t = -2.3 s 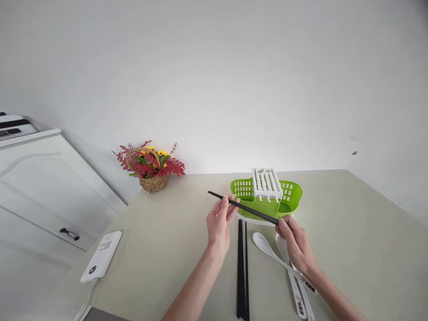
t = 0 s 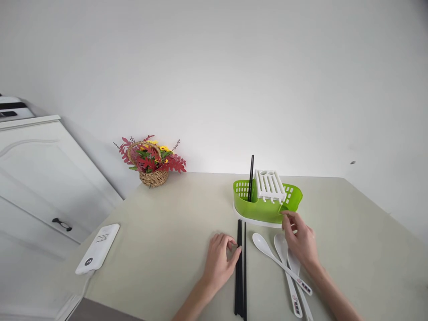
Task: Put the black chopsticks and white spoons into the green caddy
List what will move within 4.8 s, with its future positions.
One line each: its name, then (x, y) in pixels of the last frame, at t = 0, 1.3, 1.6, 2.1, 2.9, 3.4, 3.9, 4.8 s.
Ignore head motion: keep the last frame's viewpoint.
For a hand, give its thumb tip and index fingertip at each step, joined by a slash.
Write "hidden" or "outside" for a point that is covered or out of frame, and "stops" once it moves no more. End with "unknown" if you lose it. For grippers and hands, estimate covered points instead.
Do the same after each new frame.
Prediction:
pair of black chopsticks: (239, 267) (213, 265) (216, 260) (212, 239) (225, 223) (228, 224) stops
left hand: (238, 247)/(237, 249) (214, 264)/(216, 264) (211, 262)/(215, 267) (216, 238)/(218, 240) (221, 216)/(219, 216) (225, 219)/(223, 218) (226, 220)/(224, 220) (226, 220)/(226, 221)
right hand: (283, 218)/(281, 217) (290, 218)/(289, 214) (286, 223)/(286, 217) (268, 237)/(267, 231) (254, 243)/(253, 244) (255, 245)/(261, 256) (254, 247)/(264, 260) (255, 242)/(266, 254)

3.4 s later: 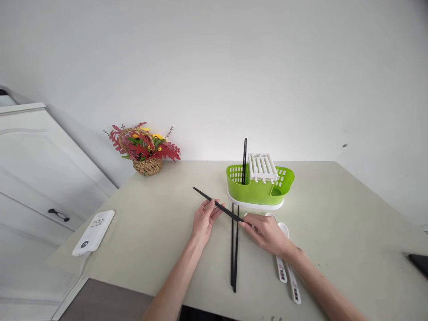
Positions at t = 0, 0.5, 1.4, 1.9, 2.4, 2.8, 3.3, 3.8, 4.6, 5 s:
pair of black chopsticks: (218, 205) (218, 204) (219, 205) (215, 201) (223, 147) (239, 159) (242, 161) stops
pair of black chopsticks: (235, 248) (235, 248) (235, 248) (235, 248) (235, 248) (235, 248) (235, 248) (235, 248) (209, 211) (225, 193)
left hand: (215, 201)/(213, 201) (216, 201)/(214, 202) (216, 201)/(217, 203) (204, 193)/(207, 193) (224, 139)/(222, 141) (245, 152)/(241, 155) (224, 154)/(224, 153) (237, 222)/(230, 215) (214, 213)/(216, 218) (228, 186)/(227, 187)
right hand: (243, 223)/(248, 232) (242, 224)/(251, 236) (243, 221)/(254, 231) (247, 214)/(252, 225) (247, 212)/(249, 220) (248, 210)/(250, 219) (249, 209)/(251, 217) (254, 208)/(254, 216) (260, 205)/(260, 213) (258, 206)/(256, 213)

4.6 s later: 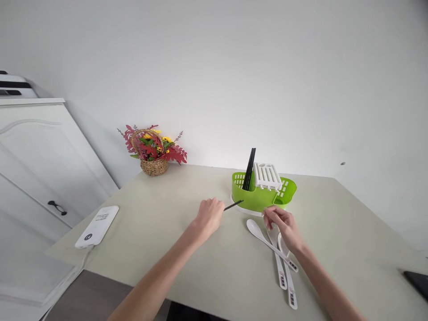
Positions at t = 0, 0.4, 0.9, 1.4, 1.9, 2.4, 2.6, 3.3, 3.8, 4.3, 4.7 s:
pair of black chopsticks: (215, 213) (234, 196) (232, 197) (233, 199) (232, 198) (229, 196) (229, 194) (234, 158) (241, 167) (247, 169) (247, 169)
left hand: (220, 216)/(222, 221) (237, 190)/(235, 191) (223, 192)/(223, 192) (225, 194)/(226, 195) (226, 195)/(225, 197) (225, 194)/(225, 195) (227, 192)/(227, 192) (241, 158)/(234, 157) (248, 168)/(242, 166) (234, 168)/(230, 166) (208, 190)/(210, 198)
right hand: (267, 210)/(266, 219) (264, 211)/(262, 219) (260, 212)/(253, 208) (257, 213)/(255, 212) (259, 210)/(259, 210) (260, 209)/(259, 211) (262, 209)/(260, 210) (250, 218)/(250, 224) (253, 213)/(253, 221) (259, 212)/(256, 220) (270, 221)/(271, 222)

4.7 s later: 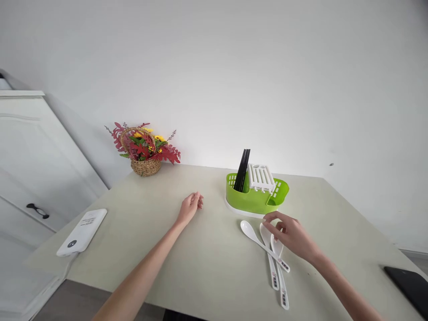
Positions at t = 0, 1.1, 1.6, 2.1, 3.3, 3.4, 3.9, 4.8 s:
white spoon: (263, 246) (245, 187) (242, 181) hidden (244, 191) stops
white spoon: (279, 269) (279, 269) (279, 269) (279, 269) (279, 269) (281, 269) (283, 250) (229, 180)
left hand: (201, 193)/(203, 200) (202, 206)/(206, 216) (204, 208)/(206, 218) (205, 209)/(207, 220) (209, 212)/(208, 222) stops
right hand: (263, 223)/(264, 223) (242, 177)/(250, 163) (236, 183)/(239, 173) (239, 193)/(237, 193) (276, 235)/(276, 233) (275, 235)/(275, 237) (285, 215)/(283, 217) (236, 175)/(233, 173)

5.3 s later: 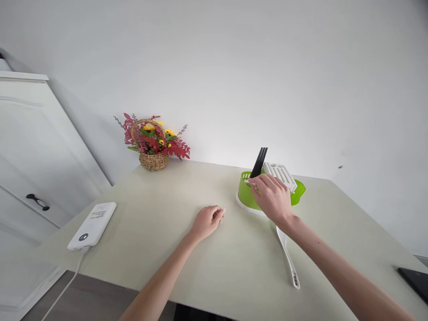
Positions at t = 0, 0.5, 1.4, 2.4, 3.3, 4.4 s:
white spoon: (287, 254) (287, 254) (285, 253) (233, 166) (243, 175) (242, 178)
left hand: (225, 210)/(223, 221) (225, 211)/(222, 221) (225, 211)/(223, 220) (214, 169)/(219, 164) (234, 171)/(248, 175) (211, 201)/(210, 192)
right hand: (256, 183)/(250, 183) (254, 186)/(249, 181) (285, 250)/(292, 261) (311, 246)/(302, 232) (314, 250)/(306, 246) (287, 225)/(296, 205)

